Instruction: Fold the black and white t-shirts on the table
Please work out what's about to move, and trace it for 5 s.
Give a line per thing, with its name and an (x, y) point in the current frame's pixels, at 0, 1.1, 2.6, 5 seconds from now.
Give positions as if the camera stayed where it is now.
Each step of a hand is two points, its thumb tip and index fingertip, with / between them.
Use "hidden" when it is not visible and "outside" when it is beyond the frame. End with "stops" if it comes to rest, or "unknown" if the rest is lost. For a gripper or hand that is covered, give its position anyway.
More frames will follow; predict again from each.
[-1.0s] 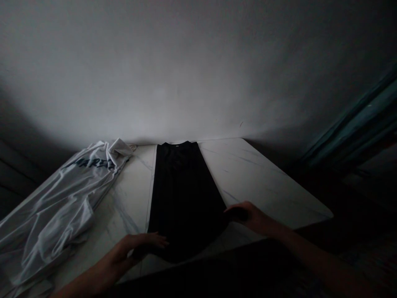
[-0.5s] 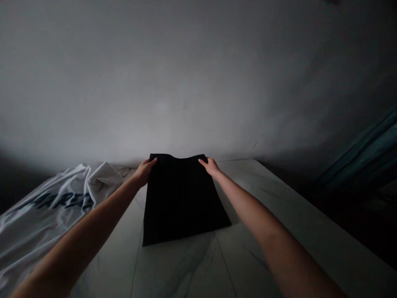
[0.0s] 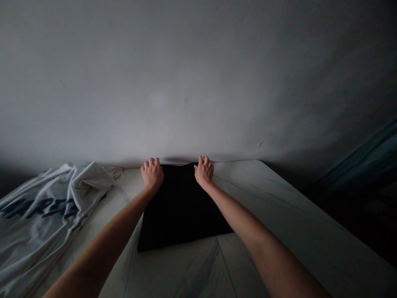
black t-shirt: (182, 205) outside (251, 188) (268, 189)
white t-shirt with lettering: (40, 228) (40, 228) hidden (102, 226)
left hand: (163, 168)/(161, 161) outside (220, 163)/(213, 158) outside
right hand: (195, 166)/(197, 159) outside (260, 162)/(259, 163) (81, 194)/(90, 199)

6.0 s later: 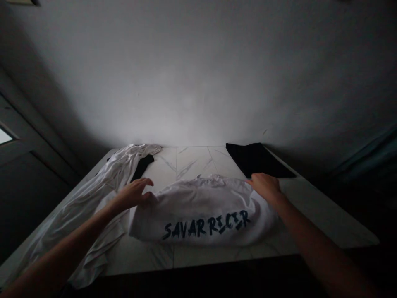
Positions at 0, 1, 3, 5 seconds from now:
white t-shirt with lettering: (202, 217) (198, 171) (193, 193) (194, 200)
left hand: (147, 194)/(151, 188) (156, 89)/(147, 96) (168, 147)/(167, 148) unknown
right hand: (244, 182)/(249, 184) (256, 107)/(268, 106) (213, 146)/(214, 147) (261, 213)/(268, 209)

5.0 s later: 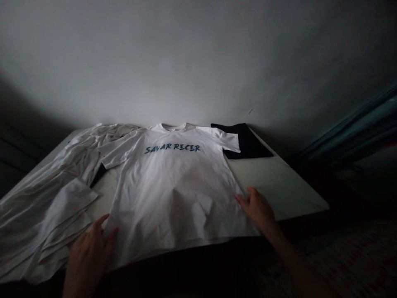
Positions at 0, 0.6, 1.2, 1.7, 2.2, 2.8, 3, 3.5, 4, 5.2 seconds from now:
white t-shirt with lettering: (176, 182) (177, 188) (178, 191) (174, 182) (169, 172) (178, 172) (178, 172) (178, 172) (177, 169) (167, 178)
right hand: (237, 192)/(244, 187) (257, 213)/(258, 212) (263, 222)/(264, 216) (172, 154)/(168, 151) (150, 141)/(149, 134) (134, 156)/(136, 146) (147, 189)/(138, 187) (234, 139)/(241, 141) (240, 143)/(238, 142) (142, 139)/(142, 134)

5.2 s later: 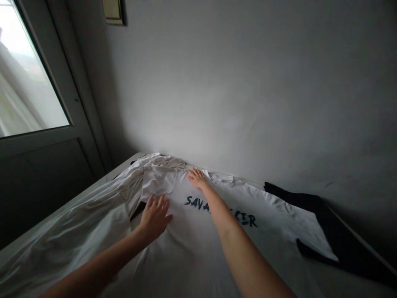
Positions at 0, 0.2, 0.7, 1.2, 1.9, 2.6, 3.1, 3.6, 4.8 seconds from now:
white t-shirt with lettering: (208, 248) (208, 248) (219, 233) (217, 235) (209, 245) (209, 245) (214, 254) (212, 251) (212, 251)
left hand: (171, 210)/(169, 201) (195, 192)/(195, 186) (204, 168)/(202, 167) (209, 168)/(207, 169) (201, 181)/(196, 173) (195, 229)/(193, 211) (131, 278)/(124, 285) (170, 242)/(171, 224) outside/(181, 285)
right hand: (188, 175)/(188, 169) (197, 176)/(197, 169) (244, 184)/(245, 180) (239, 177)/(237, 178) (238, 189)/(243, 186) (214, 234)/(219, 217) (161, 243)/(167, 220) (169, 244)/(169, 232) outside

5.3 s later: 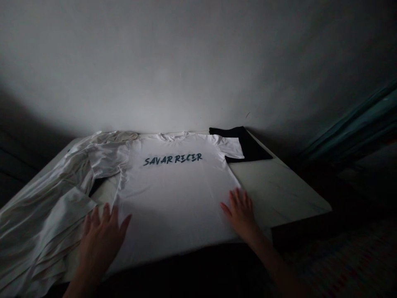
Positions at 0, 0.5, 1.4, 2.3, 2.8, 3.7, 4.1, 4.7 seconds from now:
white t-shirt with lettering: (175, 192) (175, 192) (175, 192) (174, 189) (176, 189) (179, 191) (186, 191) (186, 189)
right hand: (218, 201)/(224, 187) (211, 173)/(220, 165) (132, 146)/(129, 143) (112, 140)/(106, 141) (103, 153)/(98, 158) (156, 136)/(149, 137) (169, 138)/(164, 138) (174, 142)/(170, 142)

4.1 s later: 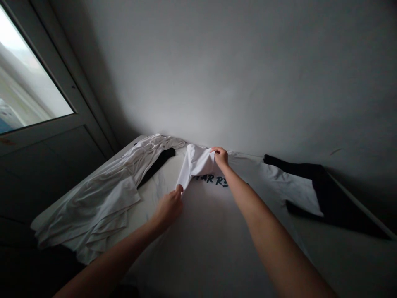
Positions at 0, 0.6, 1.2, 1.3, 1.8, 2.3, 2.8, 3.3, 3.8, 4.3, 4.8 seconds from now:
white t-shirt with lettering: (220, 219) (220, 217) (223, 215) (223, 217) (222, 218) (216, 212) (217, 214) (219, 218) stops
left hand: (176, 202)/(182, 194) (189, 153)/(191, 151) (195, 147)/(194, 147) (195, 148)/(194, 148) (197, 150)/(196, 150) (197, 149)/(197, 149) (197, 150)/(196, 148) (198, 149)/(200, 146) (205, 164)/(202, 155) (200, 186)/(206, 180) (201, 187)/(207, 184)
right hand: (216, 154)/(211, 153) (220, 160)/(216, 159) (219, 167)/(214, 162) (221, 168)/(214, 163) (223, 171)/(219, 170) unknown

